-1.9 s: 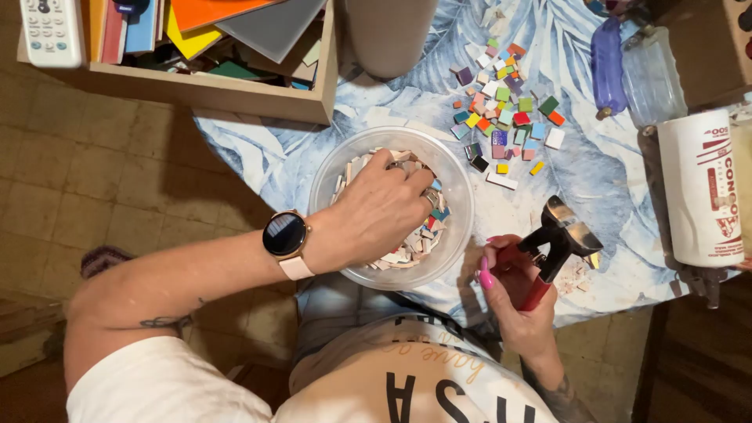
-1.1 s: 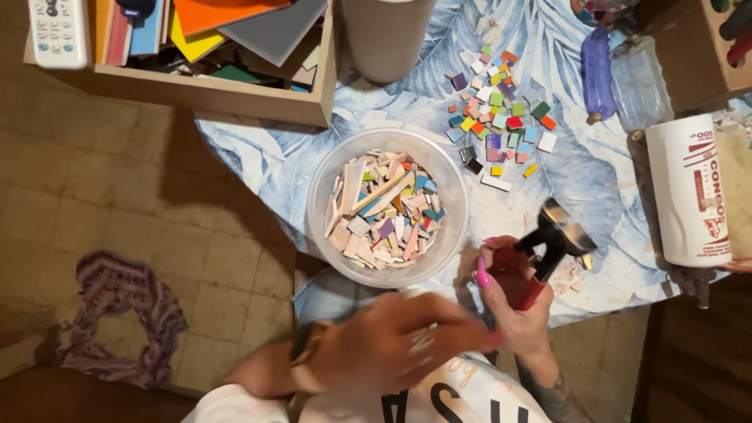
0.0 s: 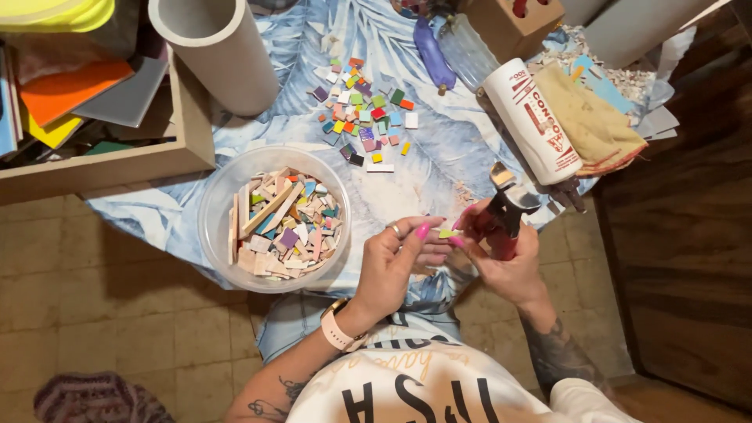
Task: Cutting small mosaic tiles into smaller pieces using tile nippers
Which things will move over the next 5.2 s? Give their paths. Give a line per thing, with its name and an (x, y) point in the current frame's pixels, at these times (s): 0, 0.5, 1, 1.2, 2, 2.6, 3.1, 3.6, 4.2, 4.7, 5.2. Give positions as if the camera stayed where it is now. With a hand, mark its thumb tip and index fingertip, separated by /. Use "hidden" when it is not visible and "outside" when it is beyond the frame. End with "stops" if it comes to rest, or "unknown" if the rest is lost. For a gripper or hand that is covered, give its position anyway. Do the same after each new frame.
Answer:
red-handled tile nippers: (508, 214) (513, 219) (501, 230) (496, 233) (496, 234) (498, 233) (497, 231) (497, 224) (498, 226) (514, 213) (506, 218)
small lime-green tile piece: (447, 234) (462, 240) (459, 229) hidden hidden hidden hidden hidden (448, 235) (458, 232) (461, 238)
left hand: (424, 226)/(441, 217) (457, 232)/(452, 255) (454, 223)/(445, 245) (451, 223)/(442, 245) (453, 223)/(442, 240) (452, 224)/(443, 241) (451, 222)/(442, 238) (452, 222)/(447, 239) (444, 220)/(446, 241) (448, 228)/(446, 255) (453, 230)/(454, 255)
right hand: (452, 235)/(468, 217) (470, 246)/(479, 226) (523, 258)/(509, 229) (520, 259)/(507, 230) (528, 256)/(517, 248) (530, 254)/(518, 244) (523, 253)/(519, 246) (525, 251)/(518, 235) (500, 248)/(499, 226) (458, 240)/(481, 219) (463, 241)/(479, 224)

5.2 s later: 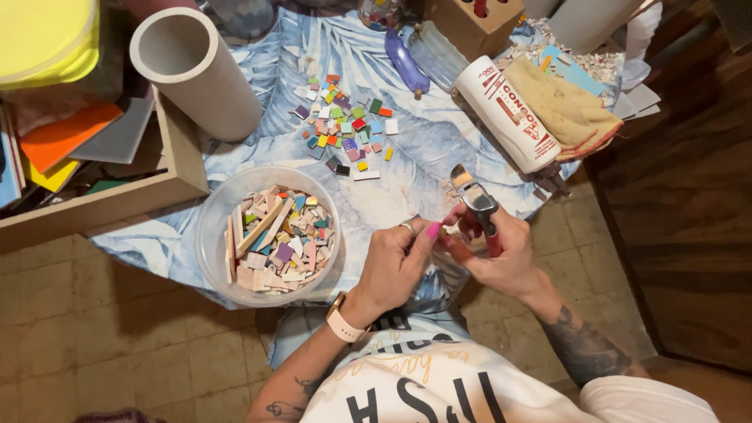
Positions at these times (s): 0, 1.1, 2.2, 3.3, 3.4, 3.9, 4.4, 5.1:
red-handled tile nippers: (482, 209) (476, 230) (481, 234) (495, 224) (511, 213) (491, 214) (489, 215) (485, 230)
small lime-green tile piece: (442, 234) (434, 224) (439, 231) hidden hidden (450, 249) (452, 249) hidden
left hand: (433, 226)/(437, 250) (429, 215)/(426, 238) (433, 221)/(429, 245) (439, 224)/(430, 250) (445, 230)/(439, 256) (448, 235)/(442, 264) (448, 235)/(443, 257) (428, 221)/(422, 243)
right hand: (445, 236)/(457, 218) (497, 251)/(484, 223) (509, 260)/(493, 235) (507, 252)/(498, 227) (484, 252)/(493, 236) (450, 257)/(458, 235) (447, 247)/(461, 233) (520, 249)/(499, 228)

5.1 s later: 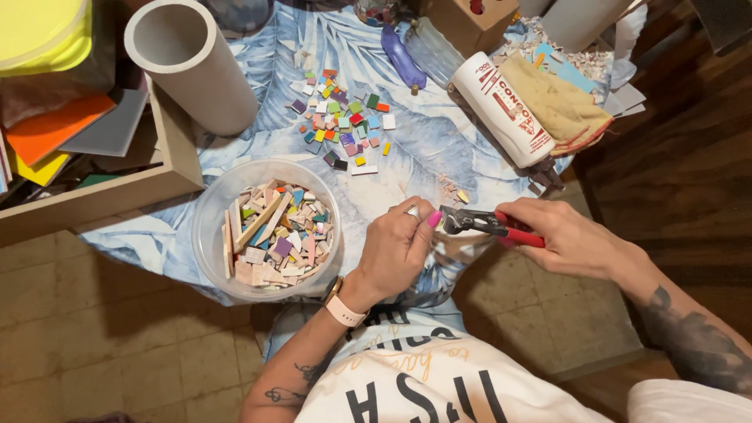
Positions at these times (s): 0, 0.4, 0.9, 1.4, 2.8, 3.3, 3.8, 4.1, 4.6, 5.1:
right hand: (520, 242)/(499, 222) (515, 244)/(494, 223) (511, 248)/(489, 221) (509, 247)/(492, 228) (508, 245)/(501, 239) (510, 251)/(497, 239) (505, 257)/(482, 228) (502, 255)/(481, 228) (499, 254)/(481, 228) (501, 255)/(485, 235)

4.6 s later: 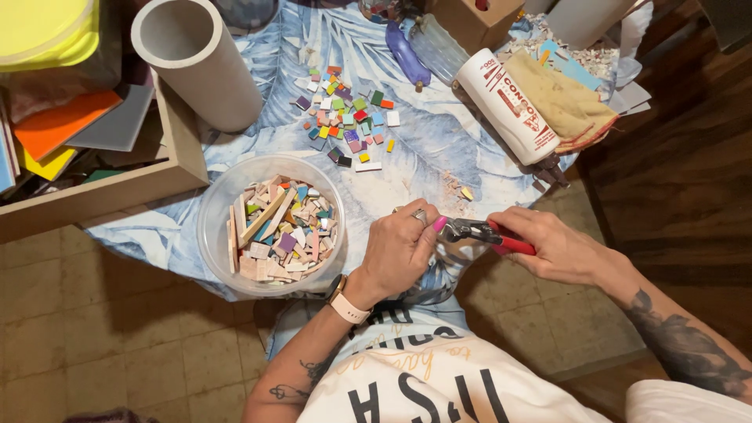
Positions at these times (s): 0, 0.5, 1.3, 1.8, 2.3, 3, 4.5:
red-handled tile nippers: (484, 233) (485, 234) (485, 234) (485, 235) (486, 221) (465, 192) (360, 133)
left hand: (440, 220)/(432, 236) (441, 218)/(433, 236) (441, 220)/(432, 237) (441, 221)/(434, 239) (433, 216)/(427, 240) (414, 201)/(415, 227) (415, 258)/(396, 247)
right hand: (502, 252)/(485, 226) (505, 253)/(488, 232) (503, 252)/(483, 227) (508, 256)/(493, 239) (494, 246)/(482, 217) (423, 216)/(433, 196) (381, 155)/(374, 135)

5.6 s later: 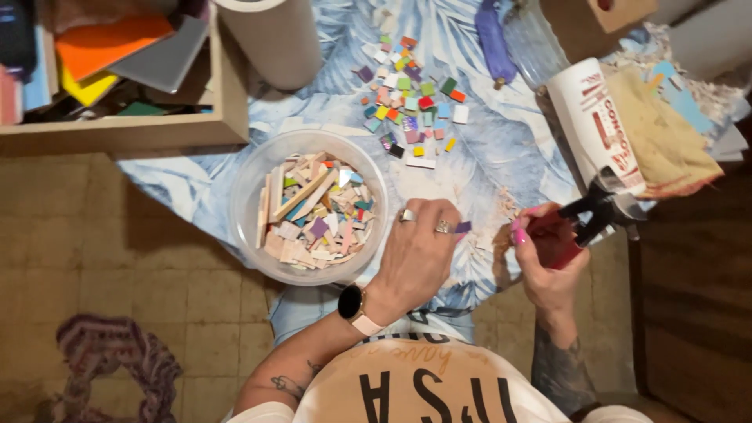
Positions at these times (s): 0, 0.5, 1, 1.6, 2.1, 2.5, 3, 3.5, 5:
red-handled tile nippers: (587, 219) (587, 205) (591, 189) (536, 215) (534, 211) (539, 205) (555, 195) (568, 191) (450, 195)
dark purple tile piece: (463, 227) hidden hidden hidden hidden hidden (335, 206) stops
mauve square tile piece: hidden hidden hidden hidden hidden hidden (328, 239) hidden (213, 230)
left hand: (461, 230)/(454, 218) (398, 308)/(418, 305) (297, 206)/(308, 205) (320, 186)/(319, 197) (346, 199)/(329, 199) (346, 201)/(339, 192) (298, 271)/(316, 247) (245, 192)/(262, 202) (209, 244)/(197, 222)
right hand: (516, 229)/(534, 214) (512, 223)/(522, 209) (511, 214)/(520, 203) (497, 237)/(503, 208) (499, 236)/(503, 207) (501, 232)/(504, 207) (507, 221)/(511, 208) (508, 218)/(514, 204) (292, 227)/(303, 217)

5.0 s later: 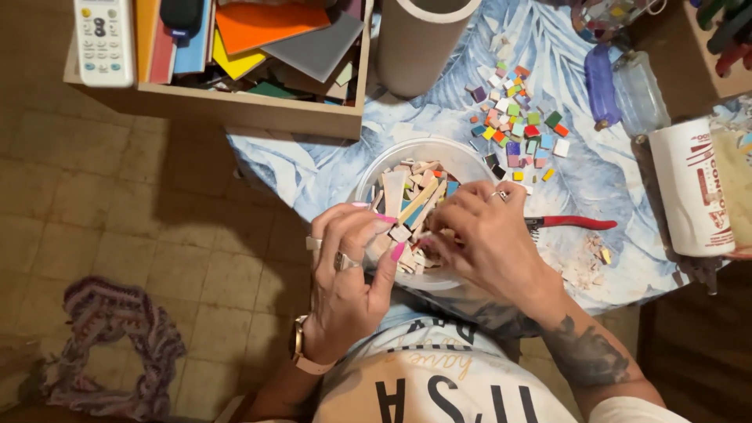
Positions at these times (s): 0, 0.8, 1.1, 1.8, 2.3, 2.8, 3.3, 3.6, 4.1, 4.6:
red-handled tile nippers: (536, 224) (536, 224) (536, 224) (698, 212) (642, 249) (620, 265) (617, 269) (614, 271) stops
mauve square tile piece: (401, 233) (526, 241) (570, 299) (585, 314) (617, 276) (626, 268) (624, 270) (619, 271) (626, 275) (616, 272)
left hand: (394, 245)/(387, 223) (544, 277)/(546, 225) (550, 298)/(566, 281) (589, 321)/(575, 344) (623, 275)/(605, 282) (625, 263)/(607, 277) (623, 263)/(584, 286) (620, 267)/(583, 283) (633, 277)/(595, 290) (615, 272)/(583, 286)
right hand: (424, 237)/(435, 229) (533, 237)/(521, 222) (543, 290)/(544, 278) outside/(750, 295) (669, 274)/(695, 228) (692, 316)/(668, 283) (680, 321)/(662, 286) (675, 320)/(661, 283) (681, 320)/(666, 297) (682, 325)/(669, 302)

